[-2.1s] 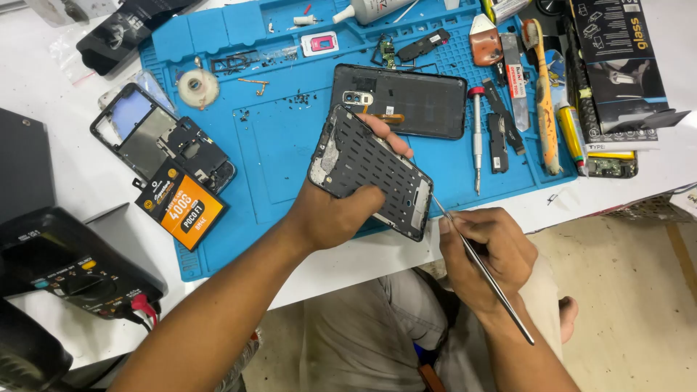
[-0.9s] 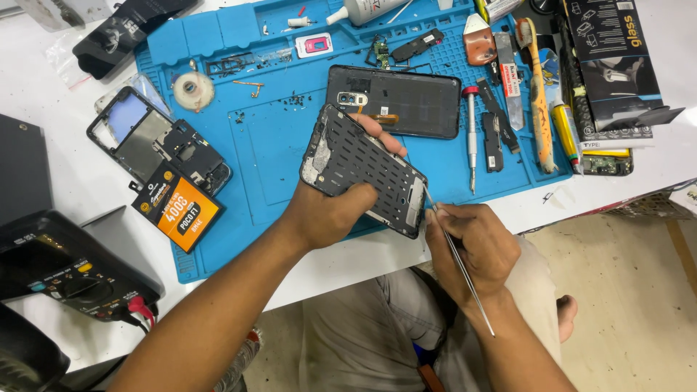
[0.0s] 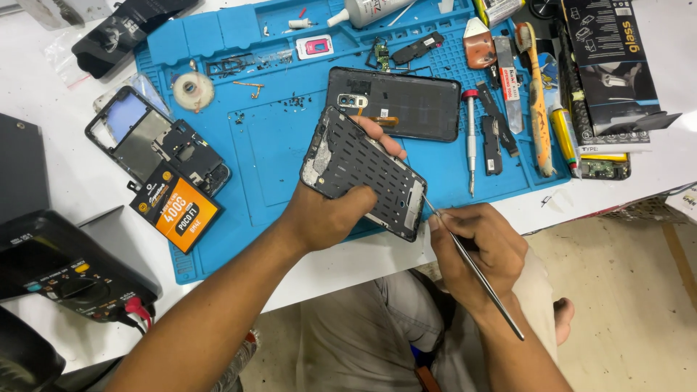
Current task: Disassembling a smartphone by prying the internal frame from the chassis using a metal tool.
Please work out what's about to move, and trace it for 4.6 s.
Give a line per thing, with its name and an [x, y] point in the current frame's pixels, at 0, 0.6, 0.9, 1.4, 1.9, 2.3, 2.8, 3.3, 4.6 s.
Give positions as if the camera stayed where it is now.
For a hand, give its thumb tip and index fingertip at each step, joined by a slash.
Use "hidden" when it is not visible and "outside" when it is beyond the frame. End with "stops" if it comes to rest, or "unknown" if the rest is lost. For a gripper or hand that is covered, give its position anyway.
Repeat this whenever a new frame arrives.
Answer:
thin metal scalpel tool: [474, 268] [453, 268] [451, 266] [458, 260] [462, 251] [479, 262] [480, 267] [472, 268] [461, 258]
right hand: [438, 216]/[445, 225] [429, 215]/[439, 227] [430, 212]/[440, 225] [431, 208]/[441, 218] [437, 202]/[443, 210] [446, 208]/[455, 218] [441, 214]/[449, 227] [435, 215]/[445, 227] [432, 206]/[440, 213]

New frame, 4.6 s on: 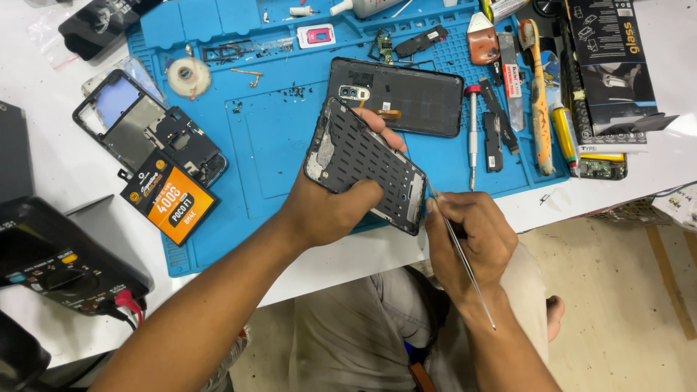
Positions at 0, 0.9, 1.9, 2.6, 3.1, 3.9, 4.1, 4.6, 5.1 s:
thin metal scalpel tool: [462, 255] [464, 252] [470, 254] [478, 251] [482, 254] [455, 251] [479, 264] [488, 266] [478, 270]
left hand: [378, 180]/[384, 132] [374, 175]/[379, 129] [378, 181]/[384, 133] [365, 163]/[367, 113] [368, 166]/[369, 115] [368, 164]/[374, 121] [367, 163]/[371, 119] [367, 165]/[374, 121] [374, 176]/[379, 126]
right hand: [434, 202]/[441, 209] [432, 200]/[438, 208] [430, 198]/[437, 205] [435, 204]/[443, 201] [431, 204]/[436, 207] [425, 206]/[432, 207] [440, 209]/[445, 216] [447, 214]/[452, 216] [433, 213]/[440, 224]

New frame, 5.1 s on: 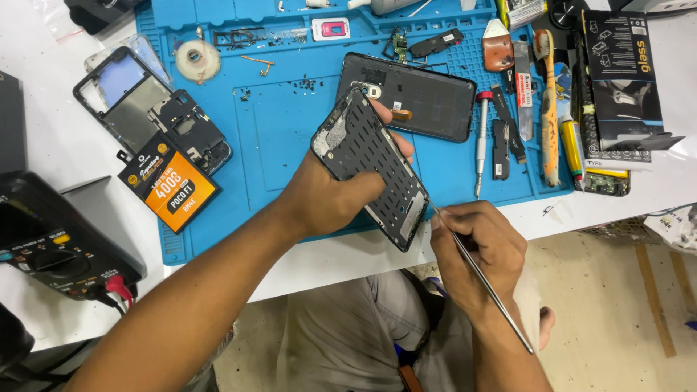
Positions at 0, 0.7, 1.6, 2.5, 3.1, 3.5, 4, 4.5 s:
thin metal scalpel tool: [480, 277] [480, 271] [563, 279] [581, 295] [496, 281] [487, 281] [475, 276] [474, 276]
left hand: [382, 175]/[392, 124] [375, 168]/[387, 124] [374, 174]/[389, 125] [376, 179]/[392, 128] [395, 189]/[397, 133] [389, 184]/[395, 132] [372, 177]/[386, 126] [371, 175]/[385, 126]
right hand: [438, 216]/[444, 229] [438, 215]/[446, 220] [517, 251]/[502, 234] [544, 273]/[516, 247] [447, 235]/[458, 246] [444, 235]/[458, 249] [443, 231]/[453, 247] [441, 231]/[451, 247]

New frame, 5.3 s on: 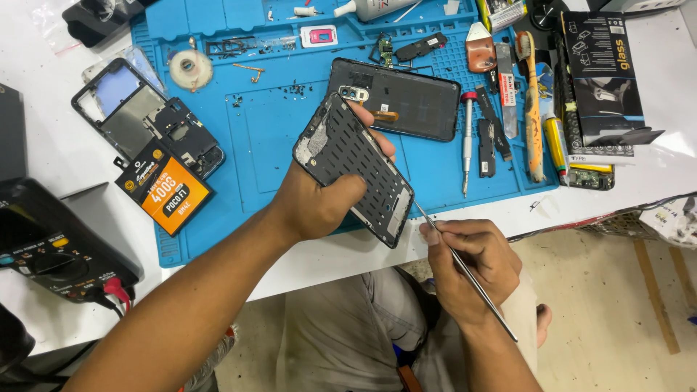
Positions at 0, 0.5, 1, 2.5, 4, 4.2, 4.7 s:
black slotted phone frame: [353, 169] [352, 165] [351, 168] [334, 179] stops
thin metal scalpel tool: [466, 272] [463, 264] [472, 267] [464, 281] [448, 266] [436, 245] [437, 237]
left hand: [359, 177]/[371, 129] [359, 166]/[369, 121] [344, 145]/[336, 100] [300, 122]/[303, 87] [313, 130]/[307, 90] [317, 132]/[307, 95] [316, 145]/[309, 103]
right hand: [430, 227]/[446, 243] [429, 225]/[443, 237] [435, 230]/[446, 239] [420, 248]/[428, 253] [402, 241]/[410, 238] [392, 222]/[399, 224] [390, 217]/[401, 220]

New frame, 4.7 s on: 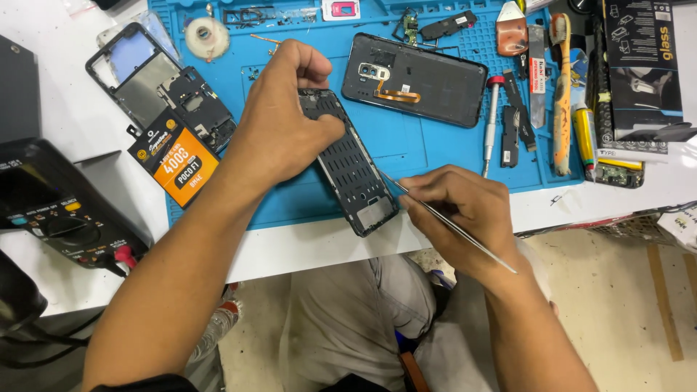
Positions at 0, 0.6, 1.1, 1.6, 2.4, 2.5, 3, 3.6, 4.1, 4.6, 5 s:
thin metal scalpel tool: [450, 223] [473, 256] [461, 280] [455, 285] [478, 274] [472, 279] [468, 280] [467, 278] [463, 282] [458, 284] [472, 261]
right hand: [403, 200]/[414, 203] [423, 224]/[432, 228] [418, 236]/[428, 245] [414, 241]/[426, 247] [429, 232]/[441, 242] [423, 239]/[435, 246] [417, 240]/[432, 243] [418, 244]/[435, 249] [416, 245]/[428, 246] [415, 245]/[428, 250] [419, 228]/[435, 233]

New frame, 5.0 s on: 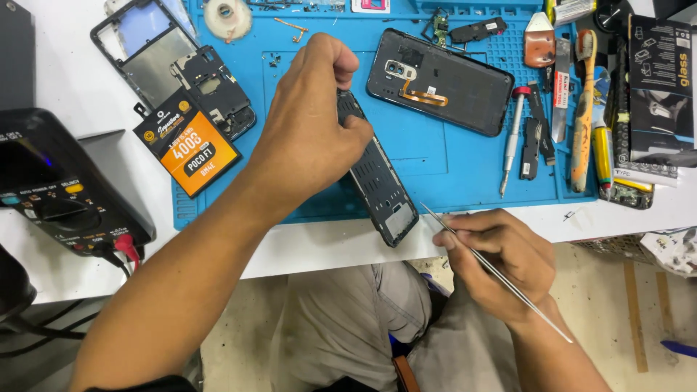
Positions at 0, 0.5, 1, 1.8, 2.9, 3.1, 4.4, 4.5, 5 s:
thin metal scalpel tool: [497, 273] [487, 290] [489, 284] [516, 289] [482, 286] [484, 278] [497, 271] [504, 262] [521, 213]
left hand: [346, 123]/[351, 76] [350, 121]/[353, 74] [353, 120]/[355, 70] [359, 119]/[379, 61] [352, 122]/[368, 65] stops
right hand: [443, 236]/[459, 242] [441, 247]/[453, 258] [443, 239]/[457, 246] [452, 235]/[455, 234] [430, 240]/[442, 240] [431, 236]/[442, 238] [444, 233]/[436, 235] [443, 228]/[437, 232] [450, 211]/[450, 219]

